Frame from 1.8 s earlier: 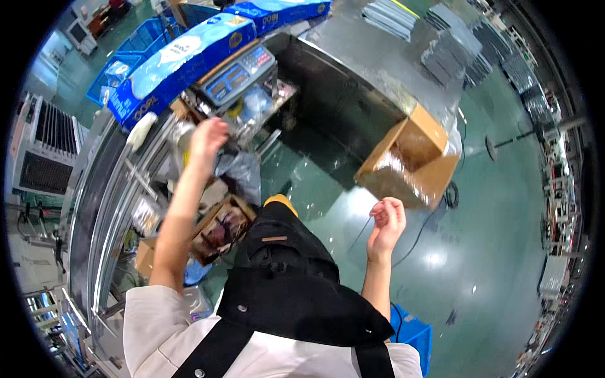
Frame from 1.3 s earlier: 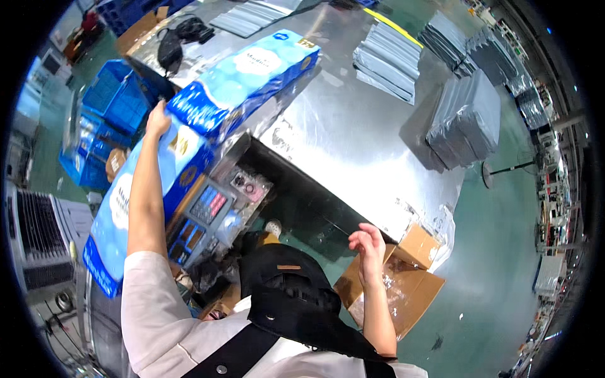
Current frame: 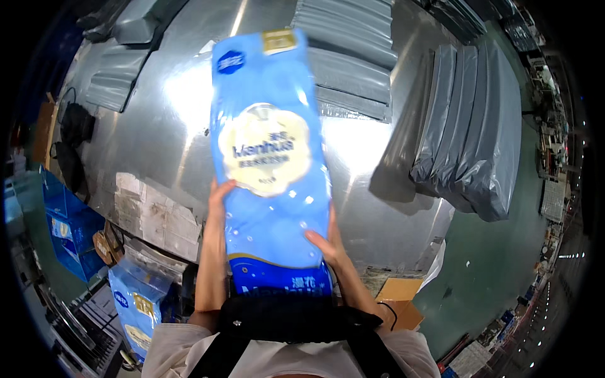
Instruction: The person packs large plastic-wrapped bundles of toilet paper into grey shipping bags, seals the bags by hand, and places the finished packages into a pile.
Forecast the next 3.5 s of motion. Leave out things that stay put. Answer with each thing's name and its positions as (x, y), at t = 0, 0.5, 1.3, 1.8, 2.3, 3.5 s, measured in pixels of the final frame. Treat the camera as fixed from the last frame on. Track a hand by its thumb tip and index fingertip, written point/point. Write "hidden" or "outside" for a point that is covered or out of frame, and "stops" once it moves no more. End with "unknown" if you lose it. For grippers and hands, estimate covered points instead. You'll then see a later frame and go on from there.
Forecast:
blue toilet paper pack: (269, 161) (337, 168) (329, 169) (332, 169) (328, 161) hidden
grey shipping bag: hidden (338, 50) (339, 48) (339, 44) (349, 23) (335, 145)
left hand: (230, 182)/(232, 168) (311, 83)/(316, 76) (301, 68)/(310, 59) (300, 72)/(308, 63) (333, 44)/(331, 44) (284, 250)/(282, 237)
right hand: (307, 230)/(324, 195) (385, 106)/(405, 94) (364, 58)/(365, 58) (368, 59)/(367, 58) (367, 52)/(377, 40) (321, 244)/(322, 248)

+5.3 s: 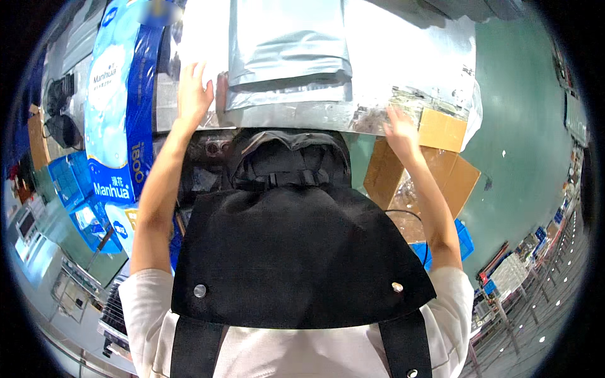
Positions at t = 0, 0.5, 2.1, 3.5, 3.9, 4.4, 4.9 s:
blue toilet paper pack: (118, 93) (118, 93) (144, 61) outside outside outside hidden
grey shipping bag: (288, 38) (288, 11) hidden hidden hidden hidden hidden
grey shipping bag: hidden hidden hidden outside outside outside (281, 19)
left hand: (204, 86)/(208, 68) (214, 57)/(220, 51) (96, 59)/(91, 56) outside unknown
right hand: (389, 136)/(385, 120) (364, 47)/(359, 44) (407, 50)/(402, 51) outside unknown

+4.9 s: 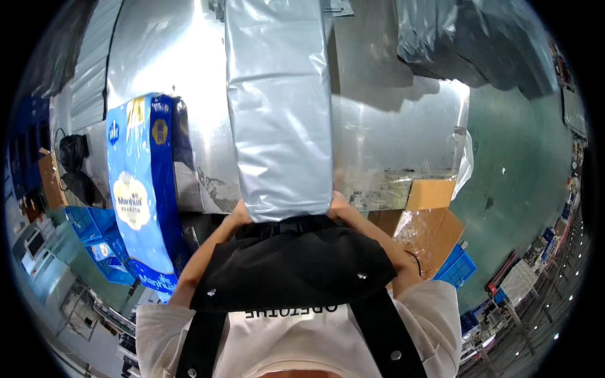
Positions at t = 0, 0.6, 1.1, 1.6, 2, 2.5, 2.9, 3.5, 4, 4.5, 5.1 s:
blue toilet paper pack: hidden (201, 327) (201, 327) (201, 327) (201, 327) (201, 327) (201, 327) (201, 327) (201, 327) (201, 327) (183, 286)
grey shipping bag: (281, 104) (288, 109) (287, 125) (287, 140) (291, 147) (289, 140) (284, 119) (275, 83) (329, 38) hidden hidden
left hand: (263, 204)/(268, 194) (252, 186)/(247, 189) (238, 183)/(240, 185) (238, 188)/(240, 187) (239, 188)/(242, 187) (229, 192)/(231, 191) (239, 177)/(255, 169) (232, 108)/(234, 106) (253, 63)/(271, 61) unknown
right hand: (320, 208)/(317, 200) (311, 184)/(320, 184) (282, 185)/(283, 178) (274, 205)/(274, 199) (248, 192)/(247, 187) (399, 239)/(398, 229) (343, 171)/(332, 166) (325, 100)/(326, 96) (416, 101)/(409, 45) unknown

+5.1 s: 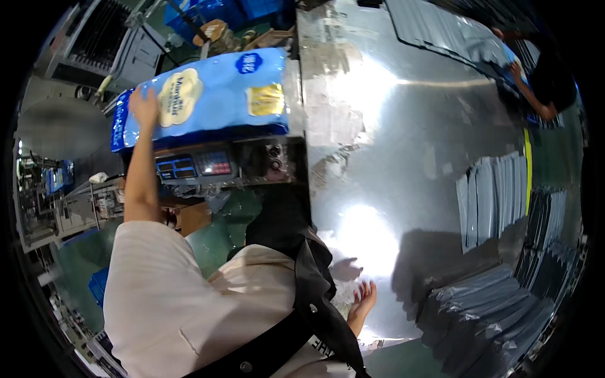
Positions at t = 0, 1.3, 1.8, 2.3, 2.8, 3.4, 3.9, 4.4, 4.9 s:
blue toilet paper pack: (200, 99) (423, 134) (442, 162) (422, 238) (431, 241) (419, 244) (404, 227) (411, 226) (411, 226)
grey shipping bag: hidden hidden hidden hidden (490, 198) (485, 204) (477, 236) (479, 212) (409, 221)
left hand: (156, 91)/(146, 88) (339, 114)/(345, 116) (407, 159)/(404, 160) (387, 192)/(386, 191) (473, 190)/(477, 192) (447, 194)/(451, 193) (485, 190)/(483, 186) (471, 180)/(470, 177) (383, 181)/(383, 177)
right hand: (376, 288)/(372, 283) (382, 241)/(380, 237) (418, 215)/(426, 207) (395, 275)/(392, 275) (491, 224)/(486, 233) (485, 232)/(482, 237) (482, 211)/(489, 215) (464, 246)/(460, 245) (387, 265)/(389, 264)

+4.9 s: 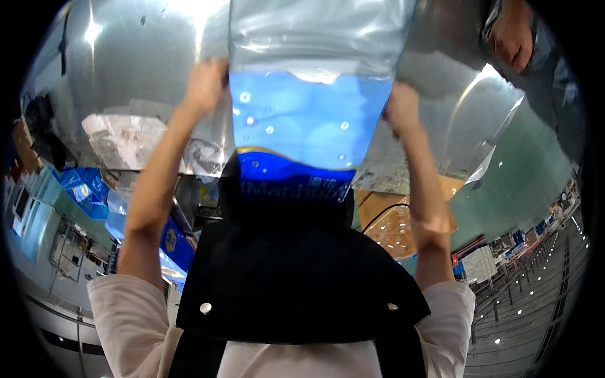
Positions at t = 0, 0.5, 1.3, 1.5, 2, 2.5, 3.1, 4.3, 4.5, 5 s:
blue toilet paper pack: (304, 128) (296, 177) (341, 231) (333, 248) (316, 183) (295, 146) hidden hidden hidden hidden
grey shipping bag: (317, 33) (316, 47) (325, 16) (328, 4) outside (311, 36) (308, 54) (303, 39) (301, 38) (296, 5)
left hand: (232, 77)/(228, 72) (222, 149)/(237, 147) (188, 231)/(195, 206) (181, 250)/(193, 232) (197, 184)/(202, 172) (242, 148)/(240, 145) (229, 143)/(235, 143) (229, 141)/(256, 138) (215, 142)/(221, 136) (202, 53)/(218, 48)
right hand: (376, 96)/(379, 88) (366, 165)/(356, 161) (447, 233)/(450, 202) (442, 237)/(445, 209) (402, 203)/(397, 180) (282, 165)/(286, 154) (258, 150)/(260, 136) (357, 155)/(344, 144) (372, 152)/(368, 149) (358, 74)/(353, 72)

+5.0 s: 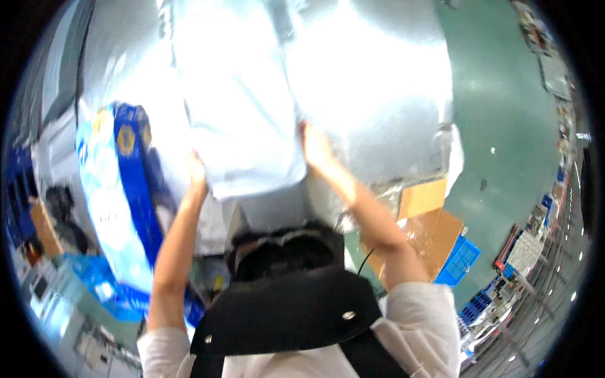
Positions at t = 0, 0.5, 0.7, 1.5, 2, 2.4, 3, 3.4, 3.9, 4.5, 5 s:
blue toilet paper pack: (118, 198) (118, 198) (118, 198) (118, 198) (118, 198) (122, 167) (153, 138) (228, 101) (269, 94) (246, 108) (257, 116)
grey shipping bag: (241, 99) (288, 33) (343, 3) (394, 10) stops
left hand: (184, 154)/(195, 149) (256, 96)/(275, 86) (332, 53)/(339, 51) (356, 221)/(377, 208) (268, 273)/(279, 270) (106, 223)/(96, 213) (132, 207)/(137, 189) (212, 217)/(202, 185) (196, 48)/(197, 41) outside (190, 49)/(187, 48)
right hand: (295, 132)/(294, 133) (403, 130)/(387, 76) (449, 121)/(438, 76) (327, 133)/(298, 128) (200, 245)/(197, 247) (213, 202)/(213, 200) (179, 183)/(193, 165) (265, 202)/(282, 163) outside (218, 2)/outside (291, 15)/(292, 16)

